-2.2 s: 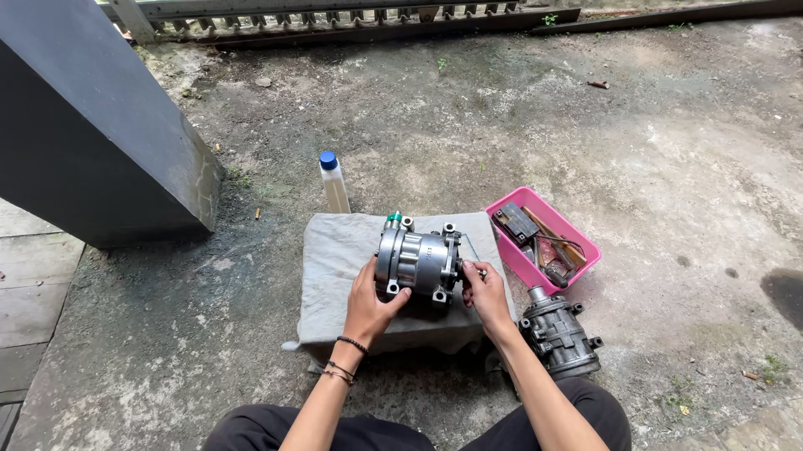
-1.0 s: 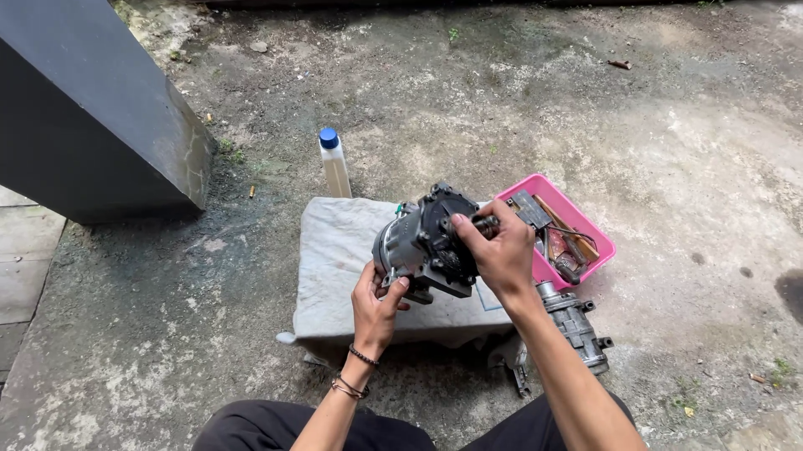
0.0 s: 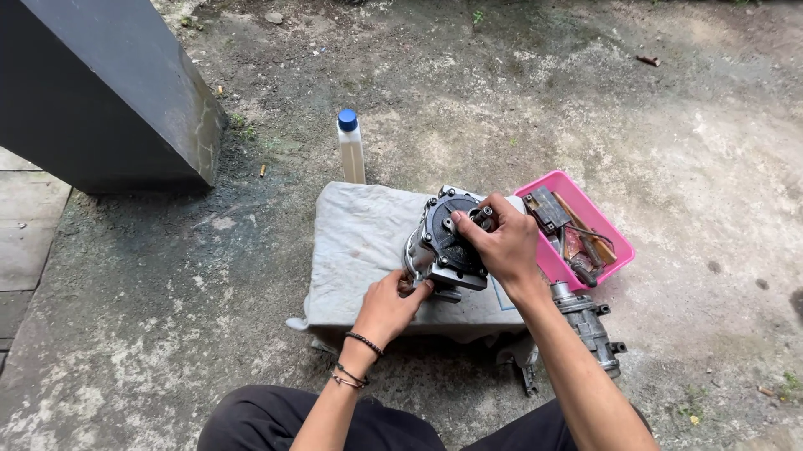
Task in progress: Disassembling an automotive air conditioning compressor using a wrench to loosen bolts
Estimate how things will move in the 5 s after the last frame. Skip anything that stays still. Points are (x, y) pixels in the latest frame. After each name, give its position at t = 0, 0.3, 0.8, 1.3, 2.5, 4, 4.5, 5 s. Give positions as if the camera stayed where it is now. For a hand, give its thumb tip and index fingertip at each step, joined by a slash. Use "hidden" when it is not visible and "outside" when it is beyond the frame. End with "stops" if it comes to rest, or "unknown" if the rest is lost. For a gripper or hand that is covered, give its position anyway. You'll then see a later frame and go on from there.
silver AC compressor with black front plate: (448, 242) (444, 244) (423, 249) (434, 246) (413, 249) (438, 261) (455, 263) (471, 259)
left hand: (432, 286)/(414, 289) (448, 277)/(439, 234) (443, 289)/(436, 289) (436, 273)/(415, 228) (410, 229)/(389, 194) (408, 248)/(399, 214) (455, 256)/(430, 214) (510, 270)/(456, 201)
right hand: (453, 215)/(474, 216) (449, 210)/(465, 222) (418, 224)/(439, 224) (510, 223)/(510, 212) (472, 292)/(479, 274) (466, 255)/(473, 248) (497, 251)/(487, 247) (522, 257)/(509, 243)

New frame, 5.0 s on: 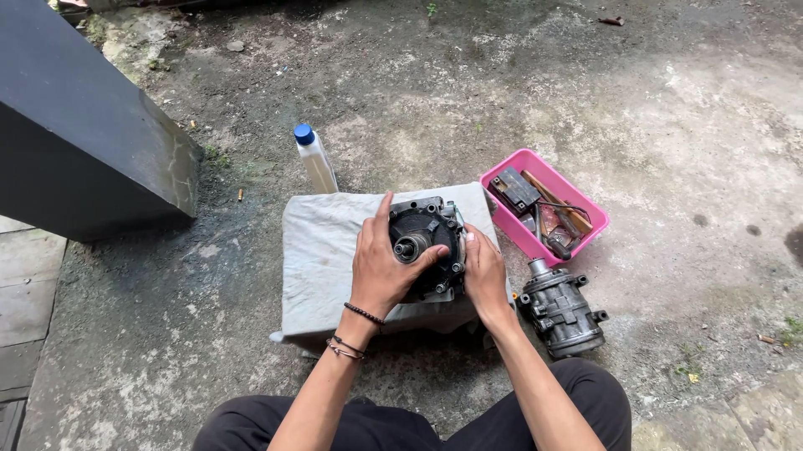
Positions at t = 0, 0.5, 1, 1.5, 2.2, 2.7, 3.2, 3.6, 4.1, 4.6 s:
silver AC compressor with black front plate: (424, 247) (416, 238) (407, 232) (400, 236) (405, 227) stops
hex key set in yellow holder: (527, 319) (527, 319) (527, 319) (527, 319) (527, 319) (527, 319) (527, 319) (533, 311) (536, 305) (538, 304)
left hand: (448, 251)/(392, 192) (445, 232)/(390, 194) (433, 210)/(382, 188) (420, 219)/(372, 193) (367, 271)/(369, 264) (525, 346)/(546, 331) (502, 355)/(525, 332) (528, 338)/(521, 318) (537, 313)/(525, 316) (539, 317)/(536, 303)
right hand: (473, 237)/(462, 226) (453, 228)/(438, 240) (441, 225)/(433, 245) (443, 247)/(436, 240) (591, 284)/(586, 274) (531, 332)/(529, 334) (533, 349)/(531, 353) (533, 354)/(534, 356) (544, 342)/(541, 359) (588, 348)/(593, 370)

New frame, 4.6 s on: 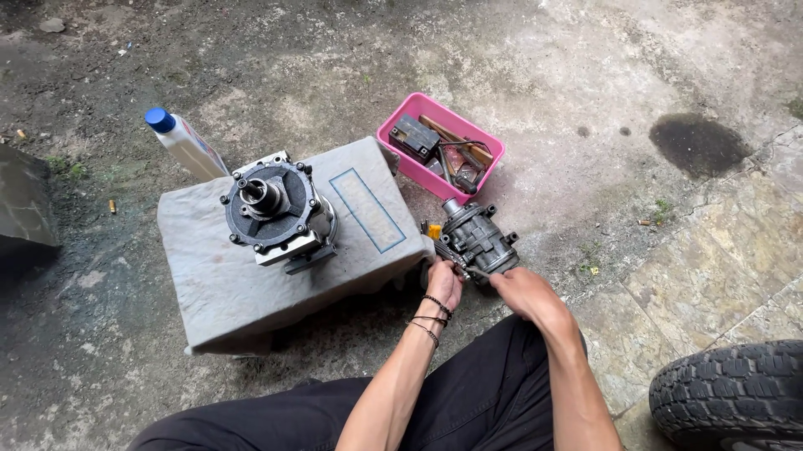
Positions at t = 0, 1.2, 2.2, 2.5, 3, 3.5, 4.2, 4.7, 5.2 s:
silver AC compressor with black front plate: (277, 210) (277, 210) (277, 210) (277, 210) (277, 210) (277, 210) (282, 212) (292, 204) (294, 202)
hex key set in yellow holder: (447, 252) (445, 199) (456, 177) stops
steel open-end wrench: hidden (472, 205) (481, 151) (469, 158) (380, 175) (335, 213) (329, 249) (325, 264) (316, 268)
left hand: (454, 263)/(450, 250) (454, 250)/(438, 211) (426, 279)/(433, 262) (410, 242)/(414, 224) (394, 212)/(375, 173) (241, 243)/(188, 199) (289, 263)/(193, 160) (293, 253)/(257, 174) (295, 257)/(256, 178)
right hand: (495, 283)/(504, 301) (447, 224)/(468, 223) (474, 157)/(485, 175) (473, 167)/(480, 185) (393, 194)/(379, 182) (341, 219)/(342, 227) (338, 258)/(333, 251) (324, 264)/(310, 262) (309, 259)/(301, 255)

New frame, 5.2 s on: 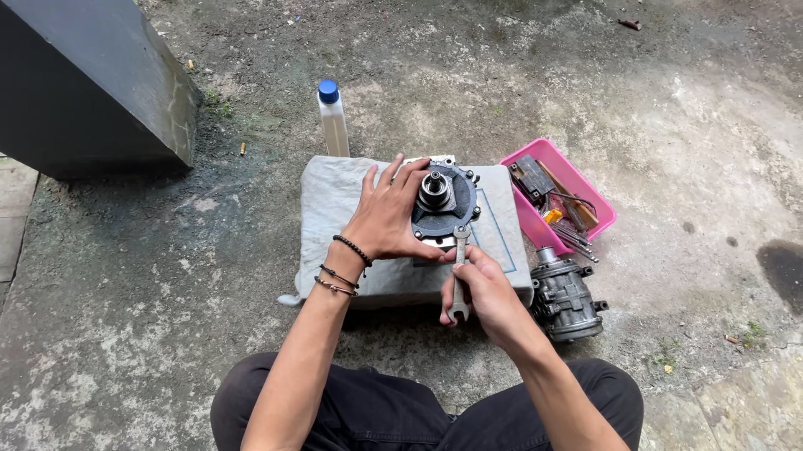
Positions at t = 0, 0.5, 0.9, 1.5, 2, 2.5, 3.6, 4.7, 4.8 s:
steel open-end wrench: (459, 273) (463, 257) (466, 255) (477, 255) (482, 241) (486, 217) (454, 269) (487, 237) (489, 233)
right hand: (457, 262)/(447, 256) (452, 253)/(444, 255) (454, 251)/(446, 260) (466, 261)/(476, 273) (483, 254)/(486, 264) (493, 225)/(514, 218) (457, 259)/(445, 264) (489, 237)/(484, 258) (491, 233)/(481, 251)

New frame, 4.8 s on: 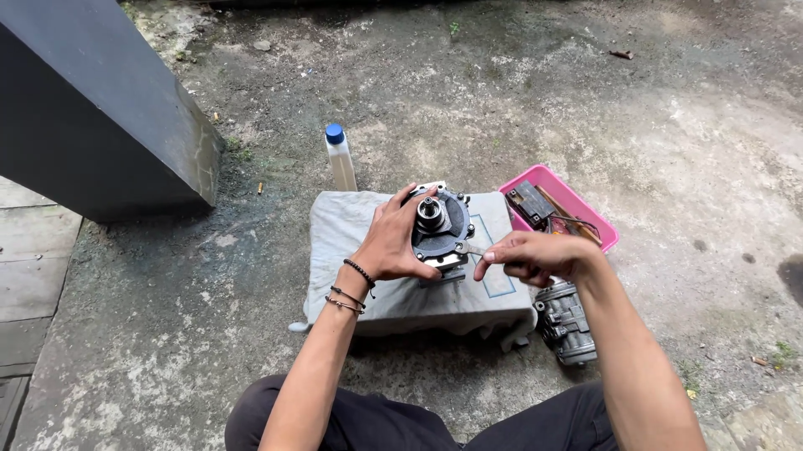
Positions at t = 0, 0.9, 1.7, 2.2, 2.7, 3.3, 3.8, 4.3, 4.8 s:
steel open-end wrench: (487, 254) (486, 283) (453, 286) (453, 280) (446, 278) (434, 273) (472, 278) (496, 236) (503, 224)
right hand: (489, 254)/(480, 272) (489, 283)/(478, 283) (453, 283)/(446, 278) (454, 276)/(447, 270) (445, 273)/(439, 270) (433, 260)/(431, 257) (460, 273)/(455, 282) (501, 236)/(506, 240) (511, 226)/(507, 233)

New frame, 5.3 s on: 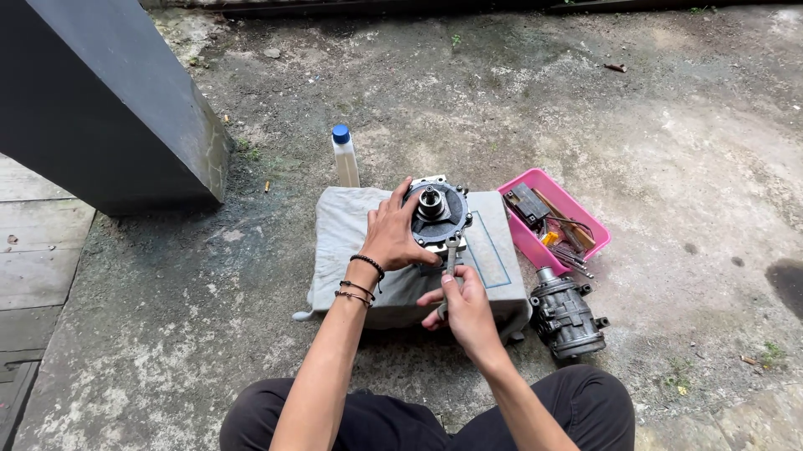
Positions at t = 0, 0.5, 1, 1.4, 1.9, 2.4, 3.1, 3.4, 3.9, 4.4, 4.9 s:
steel open-end wrench: (448, 277) (442, 268) (472, 262) (494, 231) (486, 215) (486, 218) (452, 266) (452, 262) (437, 257) (429, 251) (448, 263)
left hand: (435, 260)/(427, 193) (437, 262)/(426, 193) (440, 260)/(426, 190) (438, 258)/(427, 189) (436, 256)/(426, 189) (436, 257)/(427, 189) (439, 258)/(428, 189) (439, 257)/(428, 188) (434, 253)/(428, 188) (423, 243)/(429, 186) (440, 255)/(431, 190)
right hand: (449, 276)/(447, 271) (440, 262)/(436, 261) (465, 258)/(457, 270) (501, 231)/(506, 241) (491, 214)/(496, 215) (488, 213)/(504, 217) (448, 265)/(441, 252) (447, 262)/(443, 251) (438, 251)/(438, 240) (435, 238)/(433, 230) (449, 244)/(442, 243)

